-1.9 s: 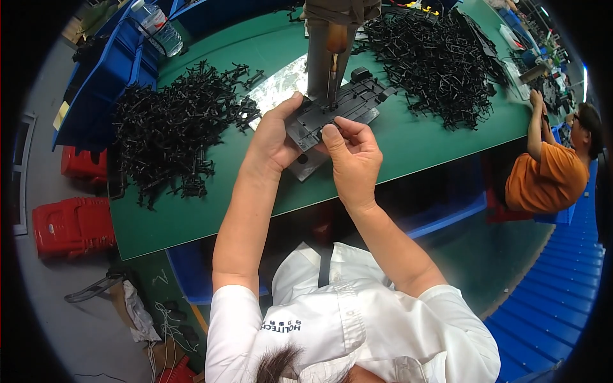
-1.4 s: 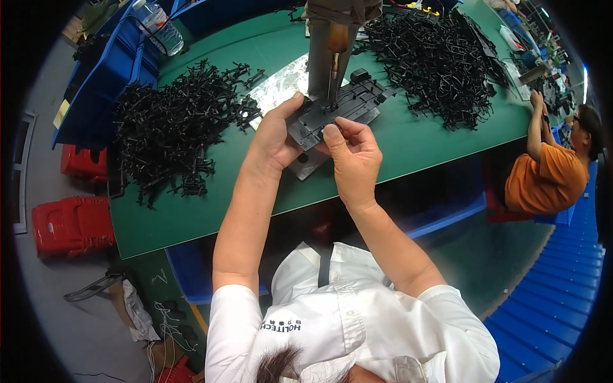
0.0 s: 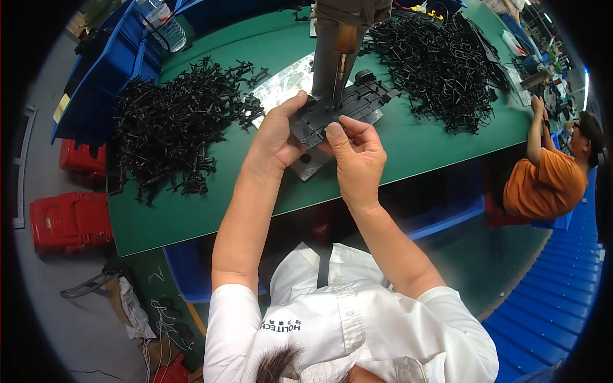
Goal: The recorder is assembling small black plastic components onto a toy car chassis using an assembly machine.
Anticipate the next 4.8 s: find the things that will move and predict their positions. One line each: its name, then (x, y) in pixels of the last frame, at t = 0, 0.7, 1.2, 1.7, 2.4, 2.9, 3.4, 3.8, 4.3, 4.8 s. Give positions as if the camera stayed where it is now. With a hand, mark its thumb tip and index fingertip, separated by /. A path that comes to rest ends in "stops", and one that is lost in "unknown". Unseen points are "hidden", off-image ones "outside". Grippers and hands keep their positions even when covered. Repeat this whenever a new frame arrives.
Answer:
black toy car chassis: (341, 109) (348, 128) (356, 178) (316, 182) (309, 146) (311, 125) (308, 116) (309, 112) stops
left hand: (301, 93)/(317, 99) (313, 112)/(330, 116) (328, 190)/(337, 188) (320, 220)/(308, 190) (339, 181)/(313, 158) (340, 154)/(313, 135) (341, 143)/(313, 126) (346, 140)/(316, 125) (347, 138)/(317, 123) unknown
right hand: (334, 126)/(340, 119) (352, 152)/(353, 142) (376, 205)/(374, 191) (359, 185)/(348, 178) (359, 136)/(345, 140) (357, 115)/(342, 117) (357, 105)/(341, 108) (357, 102)/(343, 106) stops

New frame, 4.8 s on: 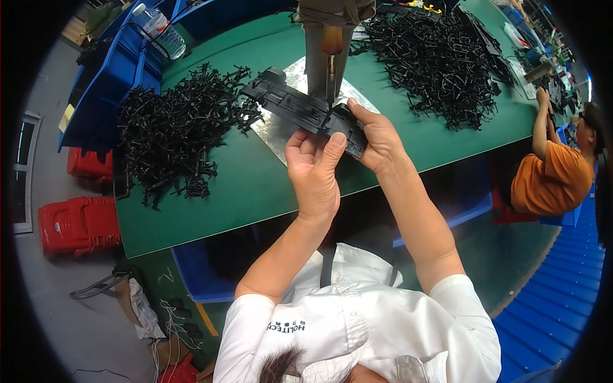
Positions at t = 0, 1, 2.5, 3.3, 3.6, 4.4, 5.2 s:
black toy car chassis: (305, 112) (305, 111) (308, 107) (306, 110) (307, 109) (309, 106) (301, 138)
right hand: (354, 99)/(337, 105) (354, 100)/(338, 106) (355, 102)/(342, 107) (355, 103)/(341, 108) (355, 102)/(341, 108) (358, 102)/(342, 108) (357, 132)/(346, 141)

